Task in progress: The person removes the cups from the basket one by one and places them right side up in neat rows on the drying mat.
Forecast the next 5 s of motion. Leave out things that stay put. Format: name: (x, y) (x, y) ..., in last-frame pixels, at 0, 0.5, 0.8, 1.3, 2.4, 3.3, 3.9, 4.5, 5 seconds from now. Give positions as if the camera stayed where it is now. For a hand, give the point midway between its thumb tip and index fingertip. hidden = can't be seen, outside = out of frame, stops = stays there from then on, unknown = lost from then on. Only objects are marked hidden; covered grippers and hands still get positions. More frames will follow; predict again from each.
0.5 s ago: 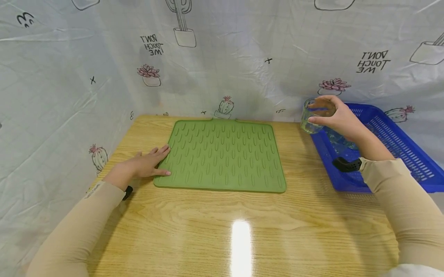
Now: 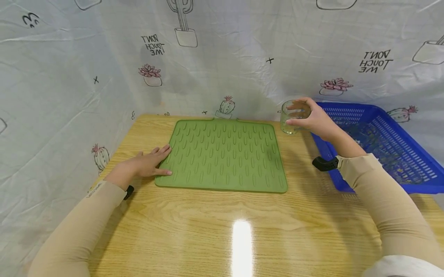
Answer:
clear drinking glass: (293, 117) (275, 119) (265, 121) (252, 125) (224, 133) (206, 135) (203, 134) stops
right hand: (289, 110) (270, 113) (260, 116) (247, 120) (217, 128) (199, 128) (197, 127) stops

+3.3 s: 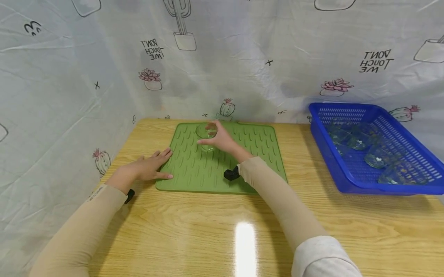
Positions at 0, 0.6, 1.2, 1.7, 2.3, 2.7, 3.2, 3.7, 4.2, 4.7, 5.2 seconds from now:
right hand: (199, 131) (197, 129) (196, 130) (196, 129) (202, 130) (209, 128) (222, 128) (230, 135) (247, 138) (276, 126) (320, 110)

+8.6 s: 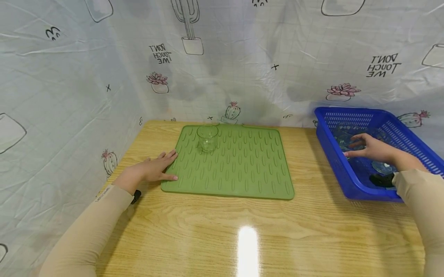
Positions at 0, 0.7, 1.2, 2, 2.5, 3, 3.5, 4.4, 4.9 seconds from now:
clear drinking glass: (348, 148) (350, 144) (355, 135) (350, 128) (330, 129) (317, 127) (301, 126) (276, 124) (265, 124)
right hand: (350, 145) (353, 137) (360, 128) (354, 120) (330, 122) (312, 122) (295, 121) (270, 117) (258, 118)

